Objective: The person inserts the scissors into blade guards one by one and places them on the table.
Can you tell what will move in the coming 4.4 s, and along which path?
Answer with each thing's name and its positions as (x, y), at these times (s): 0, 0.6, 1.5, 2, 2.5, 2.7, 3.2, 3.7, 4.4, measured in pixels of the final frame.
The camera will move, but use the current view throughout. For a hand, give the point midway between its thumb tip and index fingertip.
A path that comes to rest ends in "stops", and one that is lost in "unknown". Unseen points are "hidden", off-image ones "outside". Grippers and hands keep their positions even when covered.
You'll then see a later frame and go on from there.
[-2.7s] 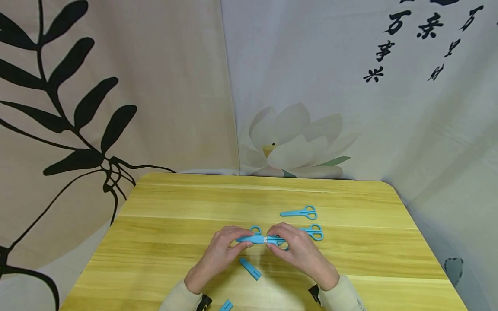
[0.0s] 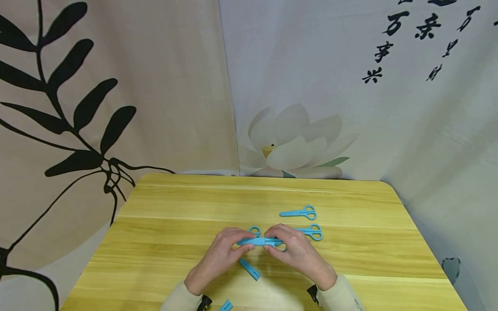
blue-handled scissors: (271, 242) (269, 245) (271, 249) (277, 246) (318, 229) (330, 224) (340, 216) (342, 210) (341, 211)
blue plastic blade guard: (251, 241) (250, 244) (252, 249) (256, 246) (299, 227) (312, 222) (324, 213) stops
left hand: (251, 243) (249, 246) (252, 251) (250, 245) (231, 237) (225, 238) (220, 237) stops
right hand: (260, 243) (259, 246) (260, 249) (268, 246) (309, 231) (321, 225) (330, 216) stops

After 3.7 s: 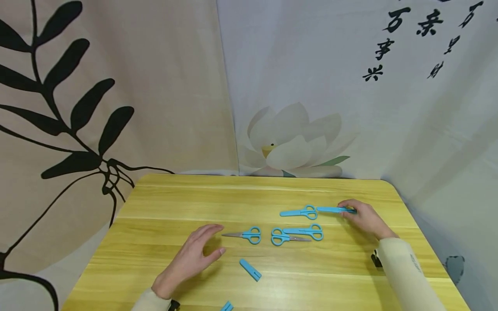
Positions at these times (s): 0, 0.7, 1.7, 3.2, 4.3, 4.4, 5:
blue-handled scissors: (244, 235) (244, 235) (244, 235) (237, 234) (247, 232) (250, 231) (273, 227)
left hand: (220, 238) (220, 237) (218, 239) (193, 245) (206, 243) (210, 242) (227, 245)
right hand: (334, 210) (332, 212) (287, 219) (238, 236) (246, 234) (248, 233) (268, 228)

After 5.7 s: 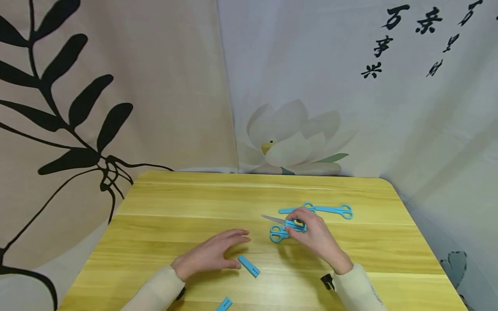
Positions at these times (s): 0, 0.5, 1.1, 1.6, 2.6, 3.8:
blue-handled scissors: (287, 223) (294, 226) (295, 227) (298, 229) (292, 233) (284, 238)
blue plastic blade guard: (249, 266) (249, 266) (248, 266) (250, 265) (241, 241) (242, 235)
left hand: (242, 252) (248, 266) (248, 269) (248, 266) (240, 243) (240, 236)
right hand: (281, 225) (288, 228) (290, 229) (293, 232) (287, 236) (280, 240)

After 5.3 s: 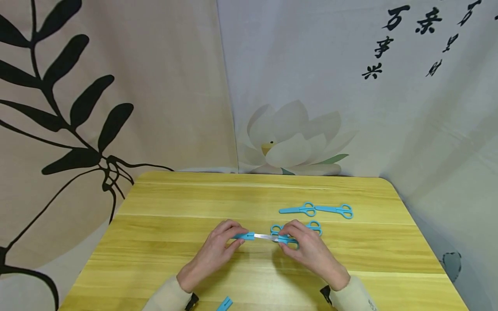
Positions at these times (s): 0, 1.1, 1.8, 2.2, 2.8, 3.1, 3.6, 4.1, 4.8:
right hand: (275, 241) (272, 237) (268, 236) stops

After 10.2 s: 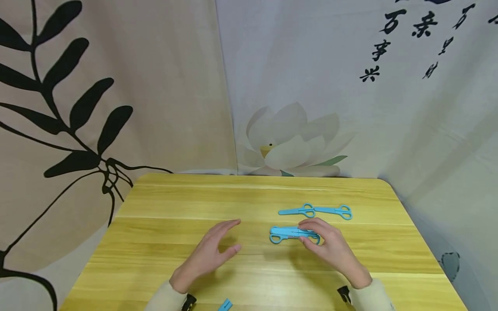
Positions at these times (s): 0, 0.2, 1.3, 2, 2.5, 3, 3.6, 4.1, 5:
blue-handled scissors: (303, 233) (311, 231) (346, 226) (348, 229) stops
blue plastic blade guard: (282, 232) (292, 229) (327, 223) (331, 228) stops
blue plastic blade guard: (225, 306) (225, 306) (225, 306) (225, 306) (225, 306) (225, 306) (224, 309) (220, 304) (221, 271)
left hand: (236, 233) (233, 232) (220, 232) unknown
right hand: (294, 234) (302, 232) (336, 227) (338, 229) (338, 231) (340, 226) (330, 224) (327, 224) (316, 229)

